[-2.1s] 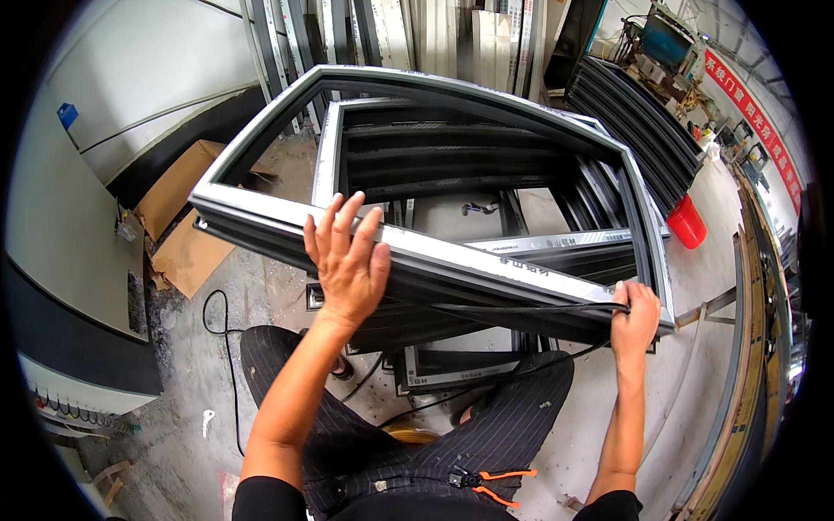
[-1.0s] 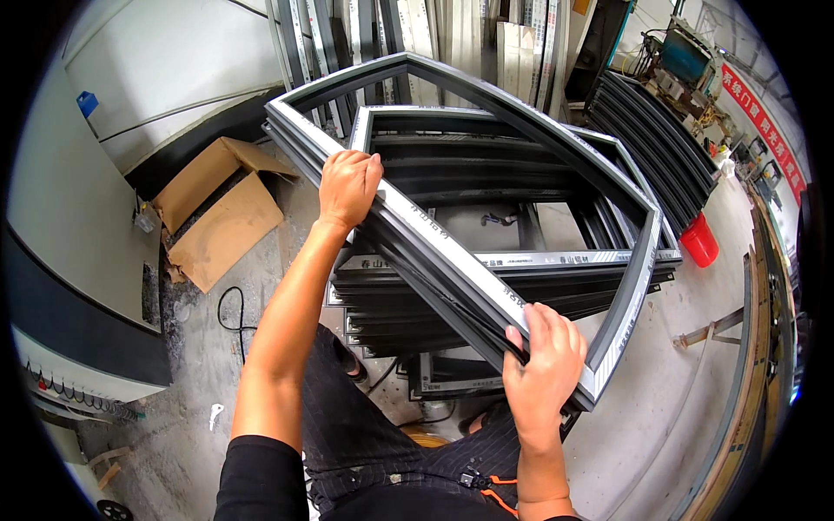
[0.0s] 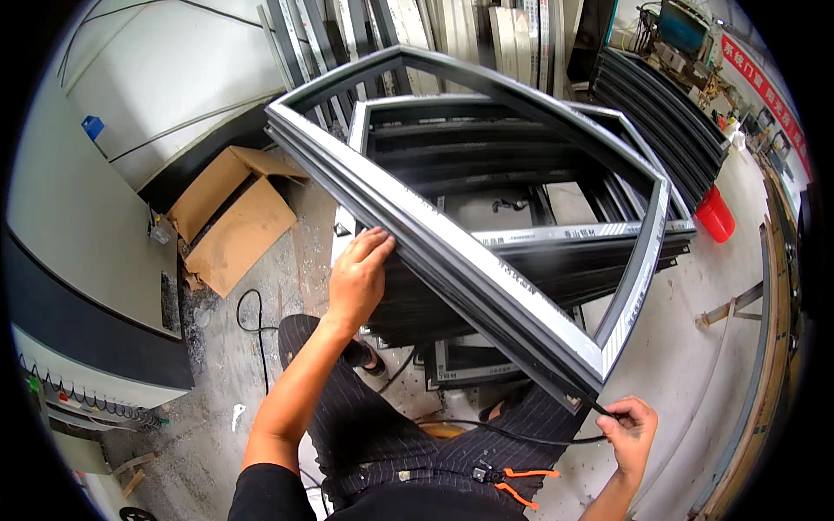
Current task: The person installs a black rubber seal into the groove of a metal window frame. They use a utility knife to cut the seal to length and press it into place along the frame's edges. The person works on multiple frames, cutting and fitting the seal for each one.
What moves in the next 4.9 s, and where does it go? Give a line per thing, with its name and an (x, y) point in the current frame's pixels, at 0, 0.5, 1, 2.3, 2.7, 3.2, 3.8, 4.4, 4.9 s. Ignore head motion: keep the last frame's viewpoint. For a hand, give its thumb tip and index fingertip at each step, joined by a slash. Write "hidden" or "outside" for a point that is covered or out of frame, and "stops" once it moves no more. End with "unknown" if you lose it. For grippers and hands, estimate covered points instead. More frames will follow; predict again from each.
metal window frame: (476, 208) (475, 213) (493, 213) (479, 215) (492, 219) (514, 224) (518, 227) (505, 213) (498, 252)
black rubber seal strip: (593, 406) (586, 406) (584, 411) (580, 409) (578, 409) (565, 410) (564, 411) (559, 397) (468, 398)
left hand: (375, 255)/(391, 239) (400, 283)/(417, 265) (432, 320)/(451, 294) (380, 257)/(395, 249) (365, 239)/(372, 221) (519, 379)/(532, 369) (545, 406)/(559, 399) (520, 369)/(538, 349) (435, 324)/(453, 297)
right hand: (598, 421)/(608, 415) (591, 421)/(599, 413) (583, 427)/(591, 419) (585, 426)/(592, 417) (579, 421)/(587, 411) (572, 424)/(578, 421) (570, 422)/(576, 421) (631, 283)/(638, 268) (562, 366)/(578, 377)

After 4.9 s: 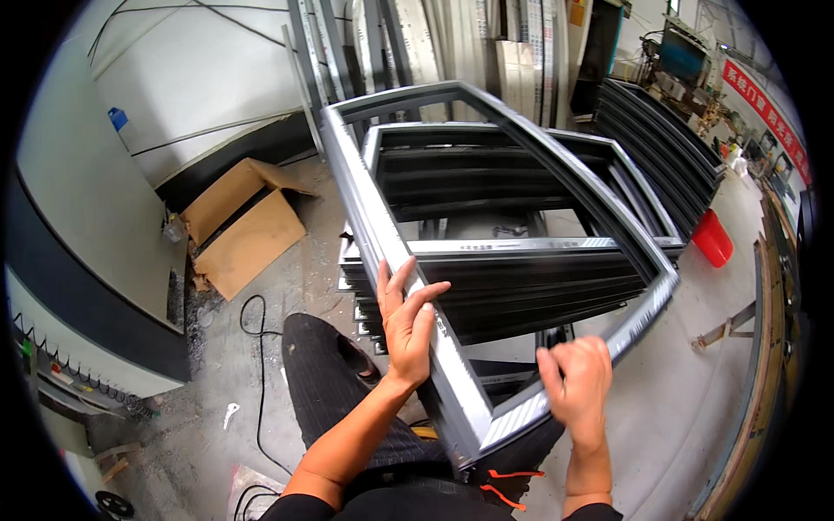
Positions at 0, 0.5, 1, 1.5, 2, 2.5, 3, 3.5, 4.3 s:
metal window frame: (485, 250) (508, 218) (501, 218) (501, 225) (480, 222) (491, 227) (489, 231) (488, 231) (467, 232)
black rubber seal strip: (455, 378) (370, 365) (370, 365) (370, 365) (369, 371) (388, 378) (389, 382) (387, 379) (377, 374)
orange-handled cutting pliers: (493, 483) (493, 483) (493, 483) (493, 483) (493, 483) (487, 481) (500, 471) (470, 459) (411, 396)
left hand: (428, 311)/(445, 289) (403, 212)/(406, 195) (367, 277)/(365, 273) (366, 303)/(363, 285) (375, 371)/(390, 382) (395, 392)/(411, 403) (393, 398)/(406, 410) (393, 396)/(401, 410) (388, 400)/(385, 409)
right hand: (543, 355)/(559, 367) (486, 297)/(504, 318) (487, 299)/(500, 316) (485, 303)/(495, 311) (483, 451)/(488, 433) (488, 492)/(493, 471) (488, 484)/(505, 476) (466, 487)/(465, 467) (435, 440)/(430, 413)

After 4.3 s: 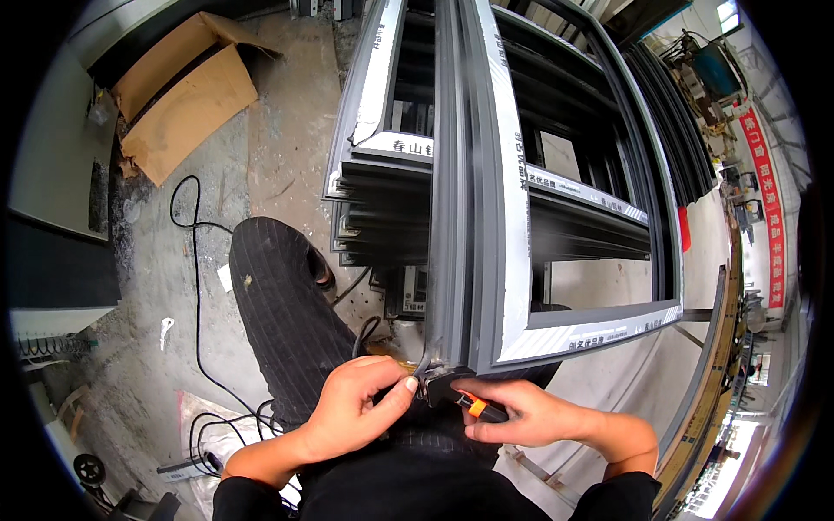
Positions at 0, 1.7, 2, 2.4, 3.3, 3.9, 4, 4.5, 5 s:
metal window frame: (560, 169) (571, 178) (580, 184) (582, 178) (570, 182) (562, 180) (561, 177) (526, 166) (526, 166)
black rubber seal strip: (420, 373) (423, 376) (428, 376) (435, 388) (463, 382) (467, 379) (469, 379) (445, 342) (518, 323)
orange-handled cutting pliers: (467, 400) (476, 437) (475, 426) (480, 440) stops
left hand: (412, 386)/(402, 393) (412, 384)/(411, 389) (410, 376)/(413, 367) (411, 350)/(420, 350) (414, 363)/(418, 379) (444, 367)/(445, 370) (448, 368)/(448, 370) (307, 266)/(317, 278) (266, 243)/(278, 256)
right hand: (470, 433)/(449, 387) (474, 452)/(484, 424) (469, 442)/(478, 411) (429, 413)/(429, 391) (481, 390)/(483, 371) (487, 382)/(479, 362) (486, 382)/(478, 362) (482, 387)/(487, 362) (584, 354)/(593, 345)

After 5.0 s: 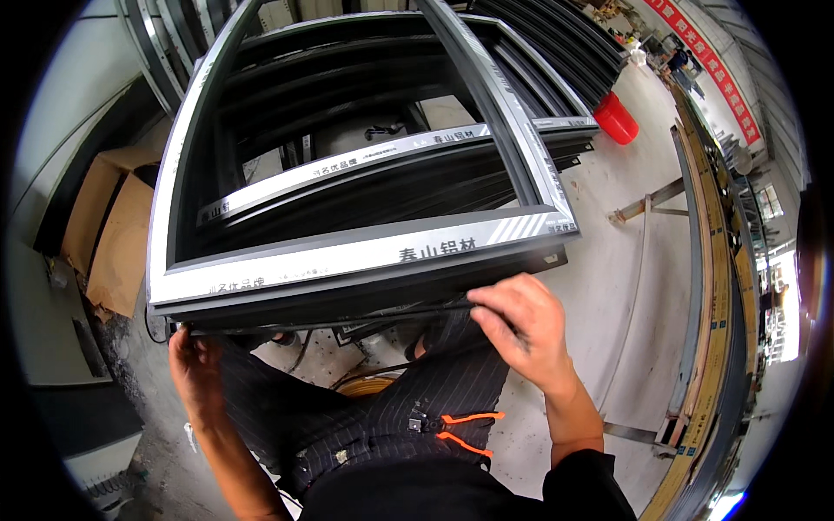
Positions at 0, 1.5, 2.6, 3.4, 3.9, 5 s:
black rubber seal strip: (332, 320) (329, 311) (360, 305) (446, 349) (343, 361) (373, 364)
left hand: (176, 330)/(187, 336) outside (436, 424)/(463, 420) (432, 358)/(436, 352) (354, 371)/(351, 365) (373, 376)/(365, 371)
right hand: (476, 314)/(479, 300) (479, 290)/(481, 277) (473, 291)/(477, 280) (463, 357)/(469, 341) (441, 440)/(441, 420) (435, 449)/(392, 423)

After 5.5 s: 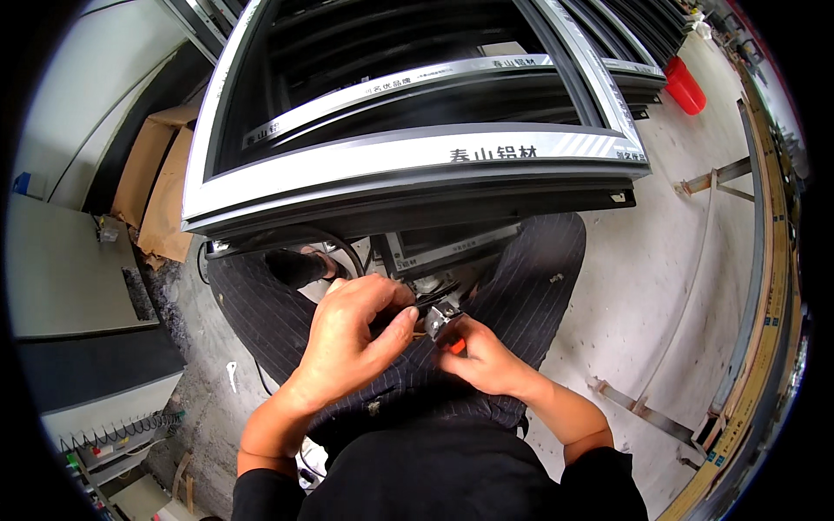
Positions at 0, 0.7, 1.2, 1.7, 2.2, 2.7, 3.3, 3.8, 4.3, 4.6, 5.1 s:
metal window frame: (410, 85) (410, 85) (410, 85) (410, 85) (410, 85) (410, 85) (410, 85) (410, 85) (426, 77) (427, 85) (428, 91)
black rubber seal strip: (414, 302) (411, 304) (344, 253) (358, 257) (363, 258) (369, 267) (362, 273) (354, 251) (391, 226) (443, 224) (478, 220)
orange-handled cutting pliers: (448, 332) (447, 324) (532, 250) (535, 314) (520, 338) (665, 251) (638, 269) (504, 381) (498, 377) stops
left hand: (413, 317)/(407, 310) (404, 324)/(394, 319) (401, 294)/(393, 287) (419, 296)/(411, 287) (425, 302)/(426, 284) (433, 310)/(433, 295) (439, 310)/(438, 294) (452, 263)/(479, 228) (466, 240)/(480, 213) (461, 241)/(475, 214) (468, 235)/(477, 221)
right hand: (437, 360)/(427, 336) (457, 339)/(446, 296) (536, 229)/(517, 217) (531, 328)/(502, 314) (508, 355)/(502, 333) (657, 241)/(665, 235) (615, 264)/(626, 263) (492, 387)/(494, 353) (488, 291)/(493, 267) (506, 247)/(503, 225) (550, 210)/(525, 213)

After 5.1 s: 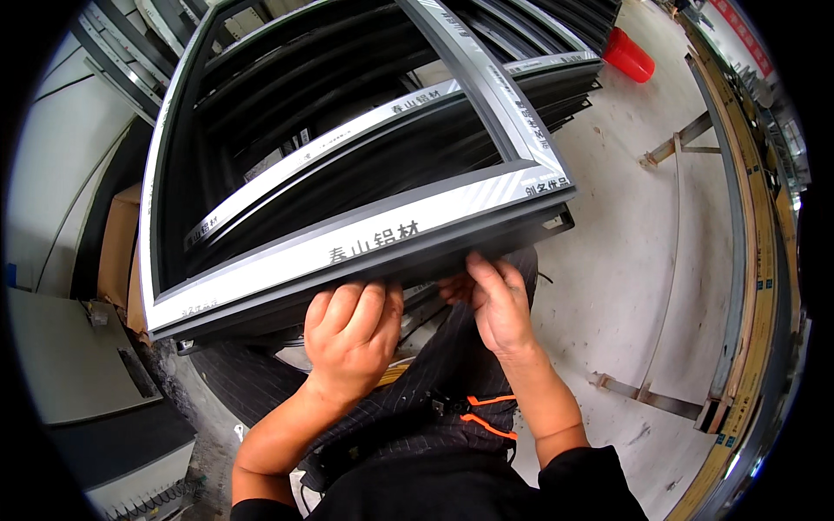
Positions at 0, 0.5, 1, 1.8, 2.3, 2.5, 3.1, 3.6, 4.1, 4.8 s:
metal window frame: (345, 146) (336, 144) (305, 142) (276, 152) (270, 159) (267, 158) (261, 169) (263, 168) (251, 178) (238, 186)
black rubber seal strip: (397, 284) (377, 280) (342, 296) (323, 302) (318, 307) (312, 310) (301, 317) (294, 318) (268, 324) (247, 331)
left hand: (388, 304)/(392, 290) (402, 301)/(407, 284) (298, 337)/(298, 313) (299, 339)/(298, 321) (302, 338)/(299, 320) (288, 344)/(284, 323) (257, 348)/(250, 332) (242, 348)/(234, 338) (234, 349)/(224, 340) (229, 351)/(219, 340)
right hand: (475, 253)/(452, 261) (429, 269)/(422, 265) (412, 276)/(408, 273) (385, 286)/(385, 285) (353, 297)/(354, 296) (347, 300)/(349, 297) (332, 312)/(335, 299) (299, 318)/(300, 311) (283, 317)/(285, 311) (259, 326)/(262, 321)

